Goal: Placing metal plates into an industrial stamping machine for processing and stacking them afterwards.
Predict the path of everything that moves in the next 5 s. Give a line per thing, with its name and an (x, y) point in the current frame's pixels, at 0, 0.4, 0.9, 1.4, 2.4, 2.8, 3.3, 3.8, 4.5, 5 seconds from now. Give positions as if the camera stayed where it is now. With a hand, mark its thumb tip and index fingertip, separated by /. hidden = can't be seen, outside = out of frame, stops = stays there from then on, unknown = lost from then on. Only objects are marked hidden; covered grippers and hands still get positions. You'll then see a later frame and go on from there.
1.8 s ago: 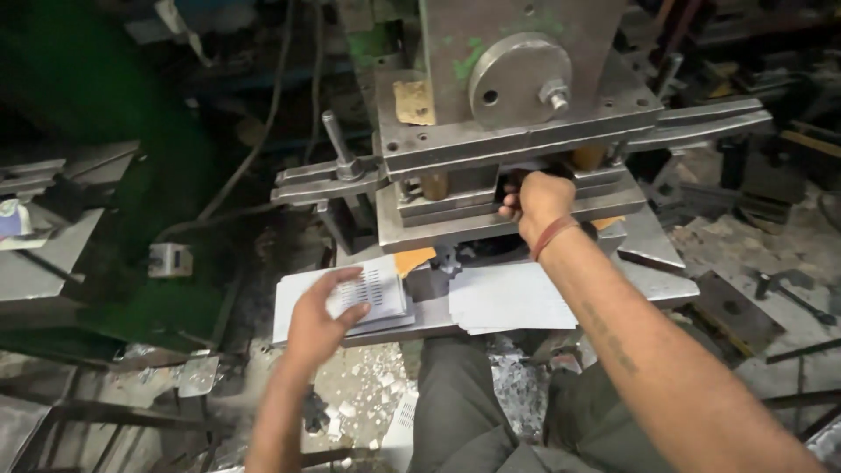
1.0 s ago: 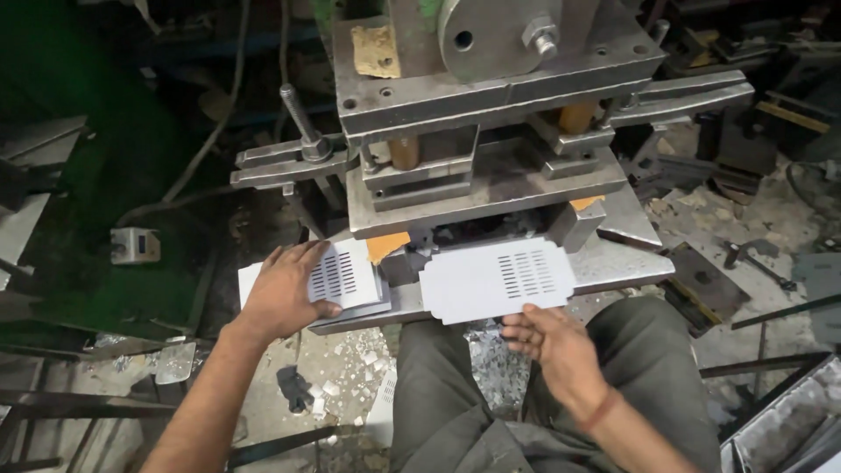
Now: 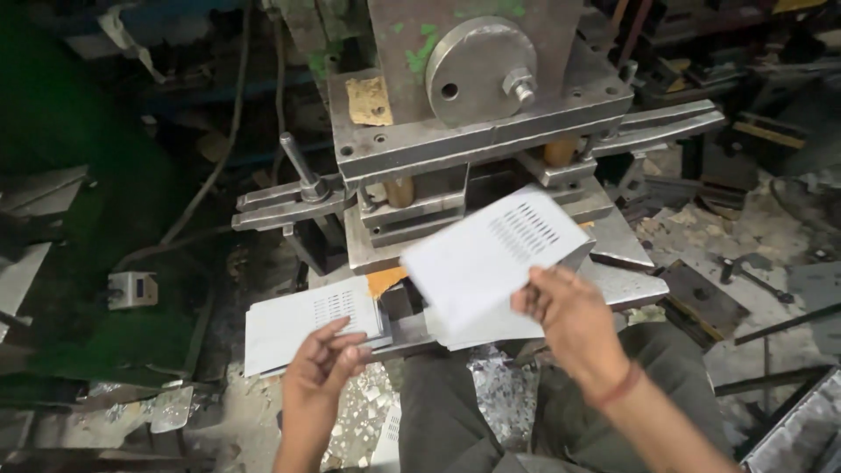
slotted metal plate: (497, 256) (507, 180) (505, 174) (492, 177) (493, 306) stops
slotted metal plate: (310, 323) (310, 323) (310, 323) (310, 323) (370, 376) (490, 292) (496, 172) (505, 169) (497, 173) (504, 179)
left hand: (352, 354)/(345, 321) (371, 402)/(367, 369) (385, 406)/(382, 378) (342, 340)/(324, 287) (349, 352)/(339, 336) (392, 321)/(378, 279) (389, 381)/(378, 343) (383, 392)/(378, 363) (350, 352)/(327, 275) (331, 333)/(310, 280)
right hand: (538, 272)/(523, 271) (510, 197)/(501, 188) (505, 194)/(492, 189) (498, 191)/(483, 195) (516, 331)/(516, 358) (535, 300)/(518, 298) (500, 193)/(491, 189) (518, 188)/(504, 178) (506, 193)/(492, 191) (518, 185)/(499, 188)

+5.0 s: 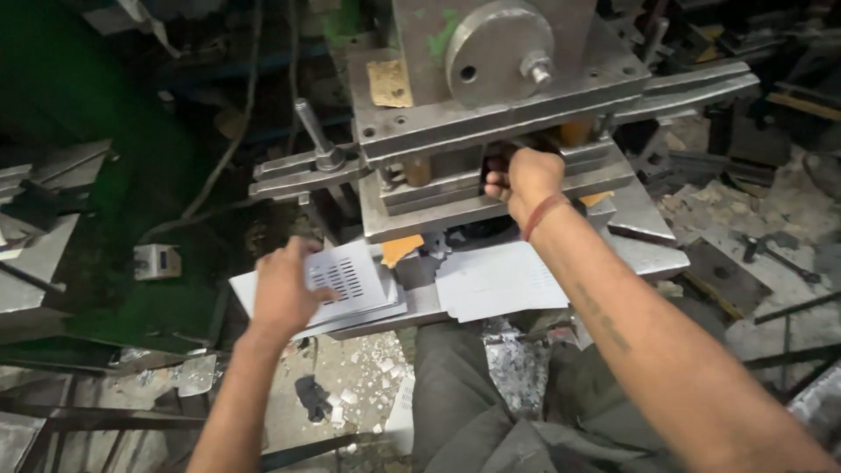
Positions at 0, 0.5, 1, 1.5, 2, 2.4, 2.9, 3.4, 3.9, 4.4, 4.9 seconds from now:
slotted metal plate: (510, 148) (503, 276) (498, 280) (498, 280) (498, 280) (498, 280) (498, 280) hidden hidden hidden hidden
slotted metal plate: (313, 285) (326, 354) (483, 314) (516, 135) (519, 130) (519, 131) (518, 138) (529, 270) (541, 284) stops
slotted metal plate: hidden (334, 289) (334, 289) (334, 289) (334, 289) (334, 289) (334, 289) (335, 294) (456, 323) (505, 165) (507, 130)
left hand: (337, 303)/(316, 251) (294, 344)/(294, 330) (422, 295)/(411, 258) (406, 334)/(397, 300) (401, 361)/(394, 330) (392, 342)/(394, 319) (320, 337)/(317, 257) (303, 299)/(292, 265) (410, 305)/(410, 274) (396, 312)/(385, 272) (399, 346)/(387, 312)
right hand: (525, 155)/(505, 158) (540, 302)/(525, 299) (507, 325)/(495, 328) (518, 167)/(505, 147) (522, 160)/(510, 153) (505, 167)/(490, 158) (516, 162)/(497, 154) (547, 301)/(533, 302) (498, 325)/(490, 335) (523, 175)/(513, 173) (509, 155)/(496, 150)

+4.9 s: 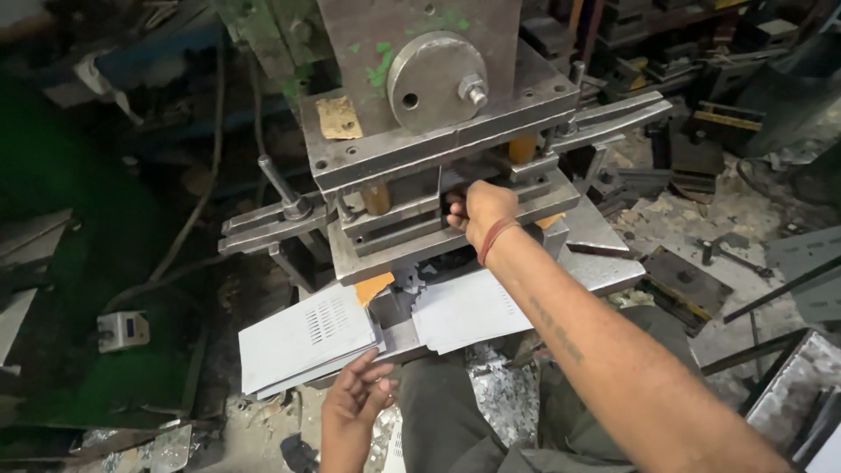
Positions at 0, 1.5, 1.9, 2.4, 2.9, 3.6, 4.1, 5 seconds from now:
slotted metal plate: (463, 175) (471, 314) (471, 314) (471, 314) (471, 314) (471, 314) hidden hidden
slotted metal plate: (305, 338) (370, 375) (469, 265) (462, 178) (461, 178) (465, 185) (477, 311) (472, 313)
slotted metal plate: hidden (296, 339) (296, 339) (296, 339) (296, 339) (292, 336) (325, 419) (468, 192)
left hand: (387, 387)/(373, 354) (350, 360)/(344, 350) (359, 329)/(344, 296) (375, 374)/(365, 339) (378, 379)/(370, 347) (315, 344)/(293, 299) (302, 398)/(294, 388) (372, 372)/(363, 337)
right hand: (475, 194)/(463, 190) (497, 340)/(503, 365) (514, 272)/(501, 276) (474, 195)/(461, 191) (471, 200)/(456, 196) (485, 194)/(464, 199) (514, 331)/(503, 337) (478, 207)/(470, 205)

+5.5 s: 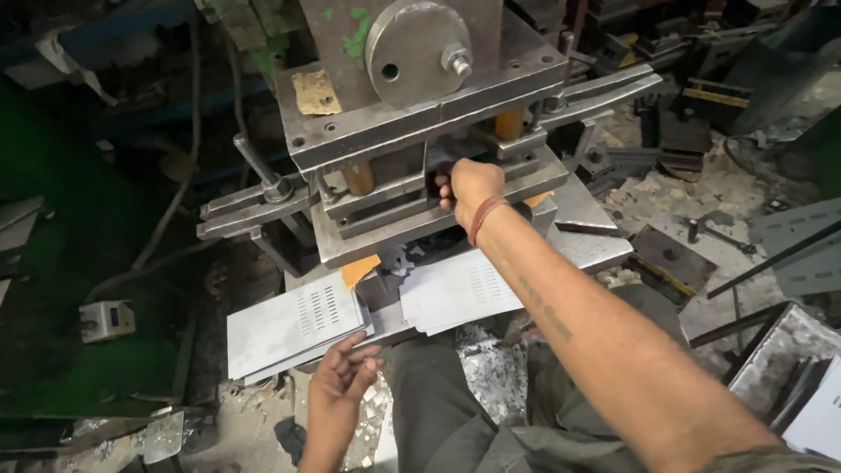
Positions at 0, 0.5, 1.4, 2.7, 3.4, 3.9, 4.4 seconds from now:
slotted metal plate: (453, 154) (455, 157) (479, 269) (461, 291) (461, 291) (461, 291) hidden
slotted metal plate: (294, 323) (294, 323) (307, 375) (446, 152) (451, 159) (451, 161) (461, 289)
slotted metal plate: hidden hidden (278, 328) (278, 328) (278, 328) (289, 321) (343, 369)
left hand: (376, 369)/(363, 335) (323, 357)/(304, 284) (280, 359)/(281, 350) (368, 376)/(363, 348) (331, 342)/(303, 279) (328, 353)/(297, 285) (325, 354)/(321, 342)
right hand: (460, 172)/(444, 171) (469, 171)/(452, 175) (518, 293)/(506, 293) (465, 172)/(451, 167) (462, 174)/(444, 177) (463, 164)/(447, 176) (506, 309)/(510, 338)

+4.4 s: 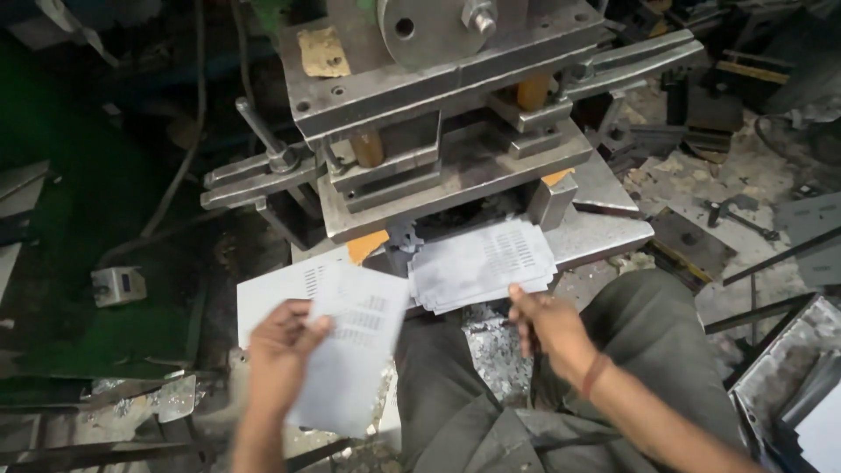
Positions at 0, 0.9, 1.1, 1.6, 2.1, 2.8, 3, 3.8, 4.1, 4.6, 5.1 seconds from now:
slotted metal plate: (347, 348) (478, 115) (486, 110) (468, 124) (460, 137) (478, 260) (478, 260) (478, 260) (478, 260) (478, 260) hidden
slotted metal plate: (282, 288) (282, 288) (282, 288) (282, 288) (282, 288) (350, 361) (422, 332) (469, 110) (471, 115) (473, 126) (486, 254)
slotted metal plate: hidden hidden hidden hidden hidden (292, 289) (292, 289) (292, 289) (292, 289) (292, 289) (299, 327)
left hand: (327, 325)/(323, 313) (364, 322)/(355, 291) (368, 330)/(358, 301) (327, 305)/(306, 258) (325, 319)/(298, 250) (325, 347)/(320, 336) (397, 307)/(397, 290) (365, 327)/(356, 299) (365, 327)/(357, 295) (325, 328)/(305, 250) (273, 318)/(268, 303)
right hand: (514, 289)/(517, 318) (481, 147)/(464, 138) (480, 141)/(459, 142) (480, 147)/(462, 147) (483, 137)/(464, 147) (504, 302)/(504, 324) (463, 340)/(454, 340) (479, 139)/(464, 133) (475, 143)/(459, 139) (493, 130)/(473, 141) (519, 278)/(507, 287)

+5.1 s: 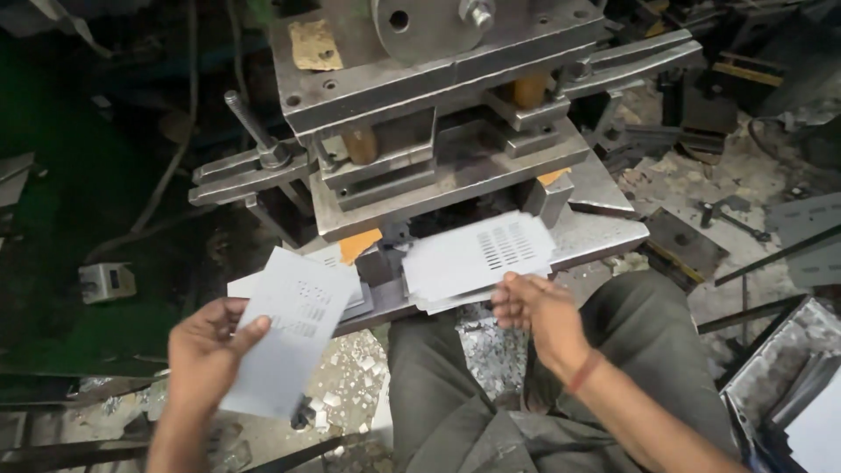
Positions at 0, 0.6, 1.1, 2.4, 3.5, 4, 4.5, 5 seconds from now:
slotted metal plate: (478, 256) (464, 271) (464, 271) hidden hidden hidden hidden hidden
slotted metal plate: (288, 334) (467, 193) (460, 118) (467, 266) (452, 281) stops
slotted metal plate: (328, 265) (328, 265) (328, 265) (294, 330) (452, 118) (452, 121) (457, 133) (460, 214)
slotted metal plate: hidden hidden hidden (253, 313) (253, 313) (253, 313) (253, 313) (261, 349)
left hand: (263, 324)/(258, 308) (328, 309)/(319, 271) (349, 331)/(343, 298) (262, 324)/(261, 311) (330, 358)/(322, 328) (333, 349)/(328, 319) (314, 325)/(300, 258) (242, 334)/(236, 322)
right hand: (512, 279)/(499, 288) (512, 198)/(496, 197) (471, 144)/(453, 140) (503, 285)/(500, 304) (472, 139)/(454, 135) (463, 148)/(447, 143) (469, 148)/(451, 150) (504, 238)/(492, 237)

